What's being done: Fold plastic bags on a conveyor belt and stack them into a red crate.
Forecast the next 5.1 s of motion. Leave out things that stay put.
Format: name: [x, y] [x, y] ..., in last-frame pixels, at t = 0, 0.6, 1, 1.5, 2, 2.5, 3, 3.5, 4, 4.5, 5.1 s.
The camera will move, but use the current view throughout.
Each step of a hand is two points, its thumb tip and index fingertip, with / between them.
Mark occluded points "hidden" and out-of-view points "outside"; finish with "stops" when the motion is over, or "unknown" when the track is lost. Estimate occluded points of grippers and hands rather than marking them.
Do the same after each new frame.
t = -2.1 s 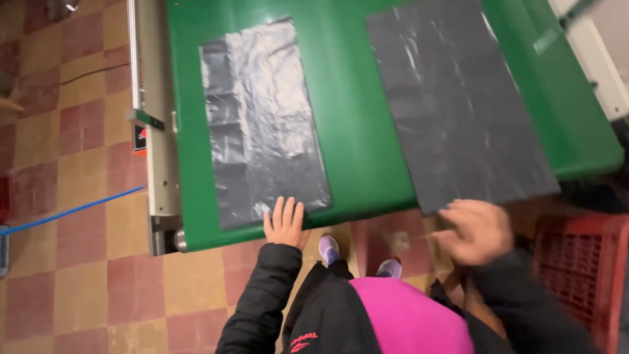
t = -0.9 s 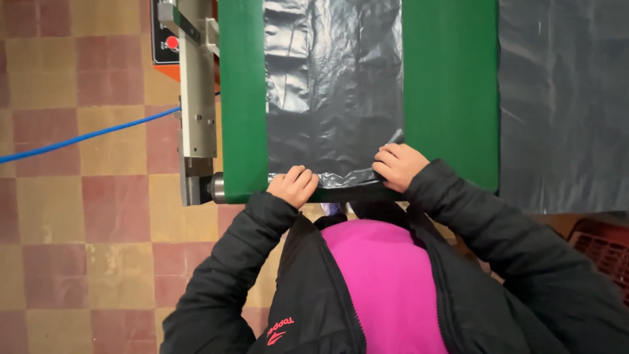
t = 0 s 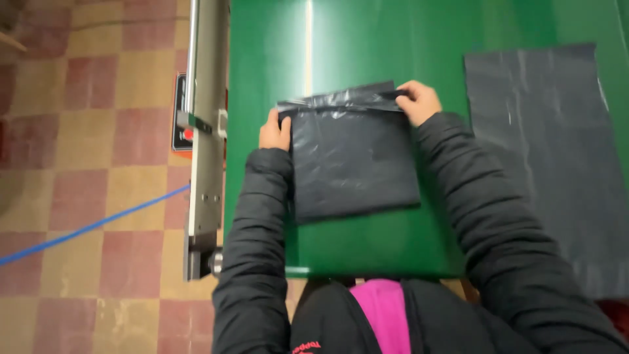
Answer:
dark gray plastic bag: [352, 155] [350, 138] [349, 148] [340, 186] [365, 216] [404, 207] [393, 186] stops
dark gray plastic bag: [552, 162] [552, 162] [552, 162] [552, 162] [552, 162] [552, 162] [552, 162] [545, 173] [509, 156] [502, 171] [515, 175]
left hand: [290, 117]/[282, 114] [287, 101]/[272, 97] [287, 132]/[315, 129] [298, 202]/[280, 178] [337, 256]/[334, 246] [381, 181]/[366, 179] [494, 277]/[536, 255] [534, 171]/[530, 171] [472, 105]/[462, 94] [445, 129]/[465, 141] [471, 202]/[469, 200]
right hand: [397, 98]/[396, 91] [371, 91]/[376, 75] [370, 111]/[369, 104] [387, 203]/[382, 200] [346, 249]/[338, 232] [412, 225]/[402, 214] [512, 284]/[521, 265] outside [580, 99]/[609, 72] [602, 150]/[605, 141] [537, 214]/[530, 195]

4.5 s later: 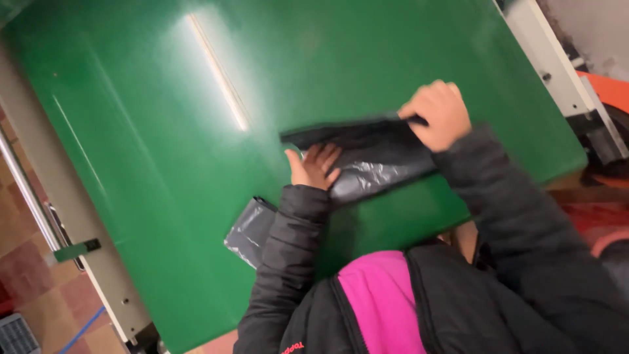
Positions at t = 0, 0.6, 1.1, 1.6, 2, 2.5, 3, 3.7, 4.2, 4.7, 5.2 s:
dark gray plastic bag: [252, 232] [252, 232] [252, 232] [252, 232] [268, 236] [290, 241] [496, 349] hidden hidden hidden hidden
dark gray plastic bag: [366, 155] [375, 147] [399, 152] [433, 148] [304, 202] [304, 210] [447, 268] outside outside hidden hidden
dark gray plastic bag: hidden hidden hidden hidden hidden hidden hidden hidden [201, 209] [201, 209] [221, 235]
left hand: [287, 149]/[322, 141] [342, 207]/[340, 205] [374, 141]/[371, 156] [390, 176]/[375, 172] [250, 235]/[233, 227] [290, 227]/[276, 216] outside outside outside [276, 323]/[266, 317] outside
right hand: [411, 123]/[405, 117] [385, 207]/[372, 191] [425, 176]/[418, 171] [435, 177]/[438, 169] [291, 244]/[298, 220] [309, 257]/[320, 225] outside outside outside [317, 345]/[297, 331] [302, 314]/[296, 307]

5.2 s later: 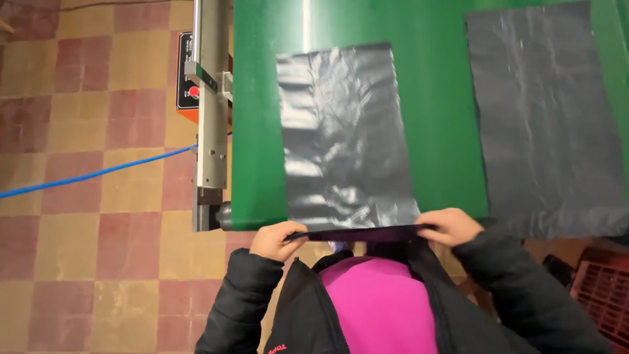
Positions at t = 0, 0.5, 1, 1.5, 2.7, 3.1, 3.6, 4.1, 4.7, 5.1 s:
dark gray plastic bag: [346, 143] [350, 136] [351, 134] [344, 146] [381, 160] [397, 155] [383, 145] stops
dark gray plastic bag: [548, 120] [548, 120] [548, 120] [548, 120] [548, 120] [548, 120] [543, 132] [515, 112] [510, 115] [502, 124]
left hand: [305, 239]/[303, 229] [292, 86]/[281, 78] [300, 79]/[290, 69] [258, 130]/[293, 118] [362, 140]/[352, 142] [420, 159]/[412, 142] [515, 213]/[532, 207] [489, 59]/[490, 57] [506, 60]/[502, 38] [436, 86]/[453, 97]
right hand: [422, 233]/[417, 225] [390, 73]/[392, 66] [381, 76]/[385, 63] [389, 143]/[383, 137] [399, 175]/[393, 169] [437, 238]/[424, 235] [529, 243]/[528, 233] [617, 83]/[622, 70] [559, 61]/[568, 48] [595, 113]/[598, 104]

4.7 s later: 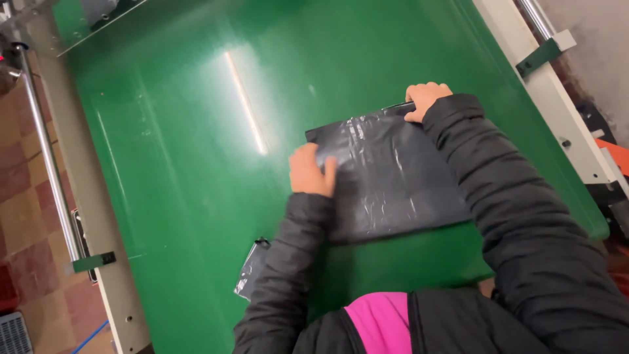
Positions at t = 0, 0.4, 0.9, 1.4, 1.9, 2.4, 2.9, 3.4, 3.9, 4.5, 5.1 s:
dark gray plastic bag: [252, 270] [252, 270] [252, 270] [252, 270] [252, 270] [252, 270] [285, 279] [342, 333] outside hidden hidden
dark gray plastic bag: [388, 175] [378, 191] [382, 190] [414, 198] [432, 195] [325, 244] [318, 253] [339, 300] outside outside hidden
left hand: [334, 160]/[317, 145] [295, 189]/[326, 179] [348, 248]/[347, 239] [386, 179]/[391, 209] [414, 192]/[390, 182] [270, 289]/[256, 276] [273, 273]/[254, 261] [346, 342]/[349, 334] outside outside outside/[263, 345]
right hand: [406, 115]/[409, 98] [426, 198]/[421, 195] [419, 229]/[417, 222] [419, 243]/[415, 242] [447, 223]/[447, 222] [325, 284]/[331, 251] [298, 290]/[309, 269] [362, 347]/[369, 324] outside outside outside

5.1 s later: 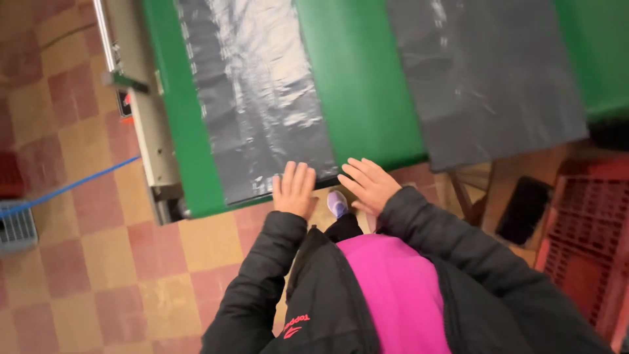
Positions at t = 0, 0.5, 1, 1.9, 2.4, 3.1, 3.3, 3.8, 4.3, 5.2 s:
dark gray plastic bag: [258, 84] [241, 87] [268, 89] [268, 78] [262, 109] [308, 113] [316, 108] [304, 102] stops
dark gray plastic bag: [486, 69] [486, 69] [486, 69] [486, 69] [486, 69] [486, 69] [486, 69] [486, 69] [467, 58] [441, 45]
left hand: [315, 197]/[311, 170] [246, 197]/[241, 192] [198, 63]/[196, 58] [218, 69]/[247, 72] [211, 126]/[202, 117] [276, 92]/[286, 106] [290, 95]/[281, 96] [404, 159]/[427, 125] [451, 132]/[455, 124] outside
right hand: [355, 204]/[340, 176] [319, 173]/[318, 168] [304, 39]/[306, 29] [281, 30]/[273, 18] [308, 121]/[300, 115] [317, 137]/[311, 131] [337, 118]/[331, 118] [442, 176]/[446, 162] [578, 135]/[576, 122] outside

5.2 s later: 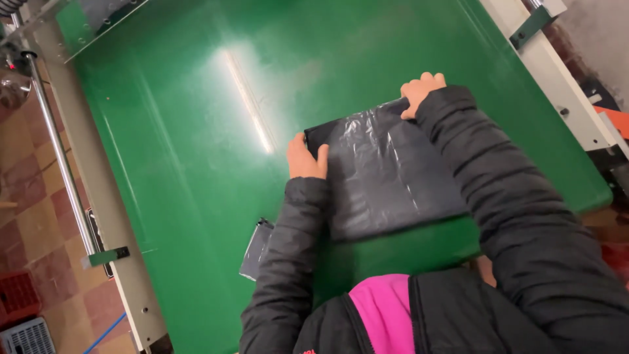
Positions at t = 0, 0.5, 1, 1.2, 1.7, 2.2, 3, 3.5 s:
dark gray plastic bag: [257, 251] [257, 251] [257, 251] [257, 251] [257, 251] [257, 251] [283, 273] outside
dark gray plastic bag: [385, 169] [385, 187] [388, 188] [406, 208] [432, 194] [374, 223] [315, 235] [371, 321]
left hand: [324, 145]/[302, 134] [296, 188]/[327, 182] [350, 241]/[348, 240] [393, 264]/[393, 251] [407, 187]/[396, 184] [324, 262]/[314, 254] [274, 248]/[263, 238] [383, 353]/[399, 353]
right hand: [403, 117]/[404, 99] [439, 207]/[429, 204] [391, 251]/[380, 232] [392, 263]/[383, 251] [452, 216]/[441, 208] [373, 253]/[371, 230] [296, 274]/[300, 240] outside/[418, 336]

